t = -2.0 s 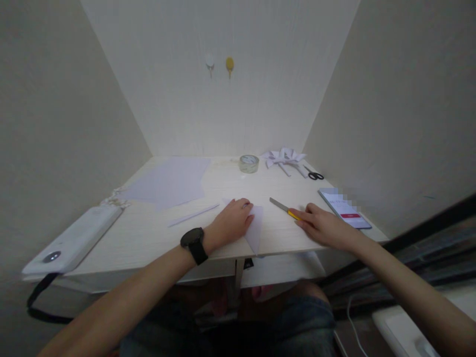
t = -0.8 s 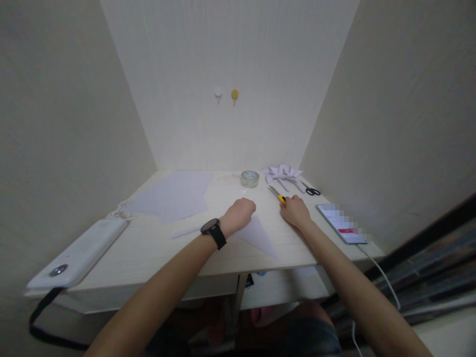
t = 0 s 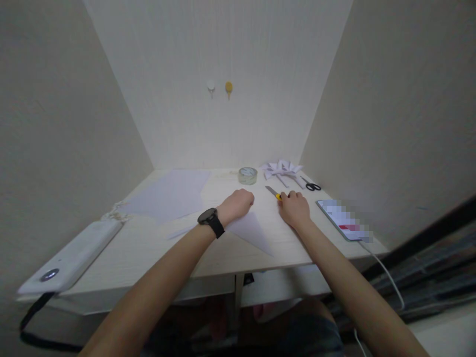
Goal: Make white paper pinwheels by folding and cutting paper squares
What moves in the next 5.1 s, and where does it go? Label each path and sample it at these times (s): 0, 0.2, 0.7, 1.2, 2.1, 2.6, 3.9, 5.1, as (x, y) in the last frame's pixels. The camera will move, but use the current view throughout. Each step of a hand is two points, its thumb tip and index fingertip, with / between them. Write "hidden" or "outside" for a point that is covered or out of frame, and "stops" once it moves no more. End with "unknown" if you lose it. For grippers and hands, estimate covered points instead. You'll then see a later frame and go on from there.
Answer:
yellow utility knife: (283, 199) (287, 207) (287, 207) (287, 207) (287, 207) (282, 207) (225, 185) (251, 197)
creased white paper square: (251, 230) (251, 230) (246, 230) (254, 244) (244, 232) stops
thin white paper stick: (188, 230) (188, 230) (188, 230) (188, 230) (188, 230) (177, 224) (199, 223) (205, 220)
left hand: (247, 202)/(248, 207) (248, 215)/(244, 219) (275, 288)/(262, 247) (271, 285)/(276, 273) (253, 284)/(267, 272) (208, 222)/(209, 224) (216, 207)/(218, 205) (218, 220)/(226, 227)
right hand: (279, 200)/(280, 197) (261, 212)/(254, 208) (260, 200)/(260, 193) (256, 226)/(260, 225) (252, 230)/(249, 224) (269, 204)/(274, 207) (240, 182)/(242, 165) (238, 207)/(242, 204)

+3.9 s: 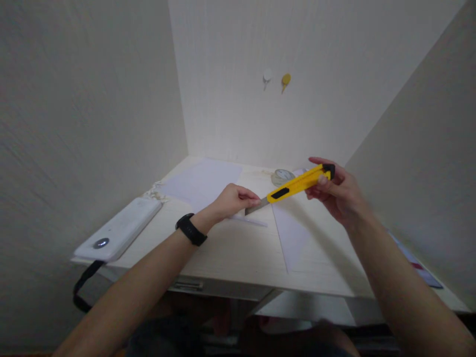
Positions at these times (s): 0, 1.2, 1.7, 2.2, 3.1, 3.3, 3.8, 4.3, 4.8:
yellow utility knife: (295, 186) (314, 204) (321, 203) (313, 204) (312, 207) stops
thin white paper stick: (245, 220) (246, 218) (259, 214) (260, 220) stops
left hand: (260, 205)/(261, 204) (256, 219)/(262, 228) (255, 214)/(263, 215) (255, 220)/(257, 224) (255, 221)/(261, 226) stops
right hand: (306, 185)/(302, 166) (285, 211)/(287, 208) (294, 203)/(296, 203) (287, 209)/(288, 207) (280, 216)/(283, 212) stops

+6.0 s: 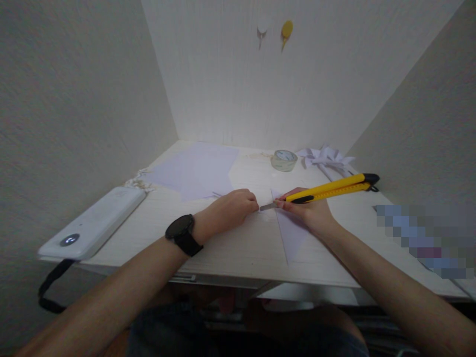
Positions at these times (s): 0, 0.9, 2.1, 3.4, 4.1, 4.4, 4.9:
yellow utility knife: (321, 192) (320, 192) (320, 192) (338, 204) (352, 185) (337, 205) (340, 211)
left hand: (248, 208)/(255, 215) (251, 208)/(254, 214) (247, 206)/(254, 213) (258, 207)/(261, 208) stops
right hand: (276, 204)/(281, 201) (277, 204)/(282, 201) (277, 205)/(283, 201) (279, 212)/(280, 211) (306, 189)/(309, 185) (282, 206)/(283, 203) (281, 211)/(281, 208)

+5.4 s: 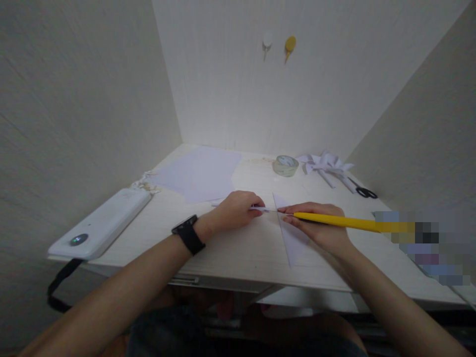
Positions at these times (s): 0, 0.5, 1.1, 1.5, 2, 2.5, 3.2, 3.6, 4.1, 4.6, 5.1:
yellow utility knife: (342, 221) (335, 251) (333, 252) (333, 250) (363, 191) (377, 192) (361, 199) (353, 202) (361, 220) (338, 210) (337, 211)
creased white paper square: (294, 234) (294, 234) (294, 234) (294, 234) (294, 234) (312, 230) (305, 232) (279, 230) (276, 230) (274, 230) (274, 242)
left hand: (259, 211)/(262, 209) (259, 214)/(261, 213) (261, 211)/(261, 210) (260, 213)/(261, 212) (255, 205)/(257, 203) (294, 239)/(288, 226) (270, 242)/(283, 235) (246, 239)/(259, 230) (246, 236)/(258, 228) (248, 237)/(257, 230) (246, 230)/(254, 225)
right hand: (284, 216)/(284, 214) (289, 240)/(278, 230) (289, 232)/(277, 220) (287, 232)/(277, 223) (323, 190)/(323, 189) (338, 181)/(336, 186) unknown

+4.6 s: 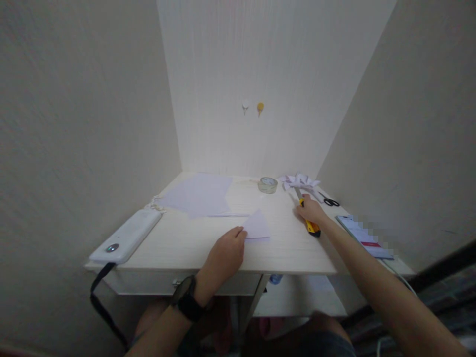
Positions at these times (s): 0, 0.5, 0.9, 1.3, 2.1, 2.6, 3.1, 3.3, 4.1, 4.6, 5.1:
creased white paper square: (256, 227) (255, 233) (254, 195) (257, 190) (257, 202) (259, 197) (259, 204) (260, 204) (260, 197) (252, 216) (244, 217)
left hand: (240, 240)/(248, 235) (238, 233)/(245, 231) (240, 205)/(243, 202) (243, 192)/(246, 188) (243, 194)/(242, 197) (237, 193)/(238, 195) (238, 197)/(240, 199) (239, 197)/(240, 199) (244, 197)/(244, 196) (250, 196)/(244, 202) (244, 193)/(241, 198)
right hand: (300, 207)/(303, 198) (297, 205)/(297, 202) (297, 204)/(300, 201) (268, 188)/(264, 190) (269, 202)/(267, 198) (274, 199)/(272, 197) (273, 199)/(274, 198) (274, 197)/(276, 199) (269, 192)/(266, 198) (256, 210)/(258, 208) (259, 219)/(259, 220)

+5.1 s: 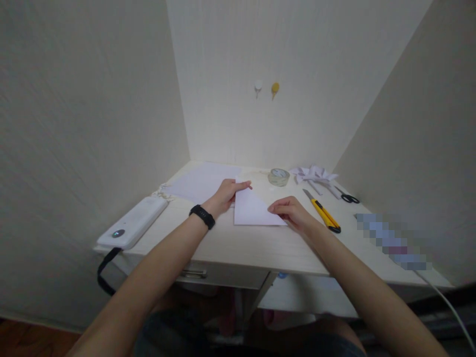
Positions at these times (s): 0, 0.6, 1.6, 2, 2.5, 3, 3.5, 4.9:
creased white paper square: (252, 209) (263, 194) (283, 206) (295, 200) (267, 189) (272, 189) (263, 188) (271, 185)
left hand: (253, 184)/(250, 188) (250, 174)/(251, 178) (264, 205)/(262, 207) (263, 190)/(263, 193) (257, 190)/(256, 188) (267, 207)/(264, 185) (257, 183)/(258, 187) (253, 185)/(250, 186)
right hand: (269, 212)/(269, 213) (279, 198)/(278, 192) (287, 185)/(291, 186) (304, 181)/(311, 181) (278, 189)/(279, 192) (280, 187)/(284, 196) (282, 189)/(288, 196) (291, 192)/(290, 191)

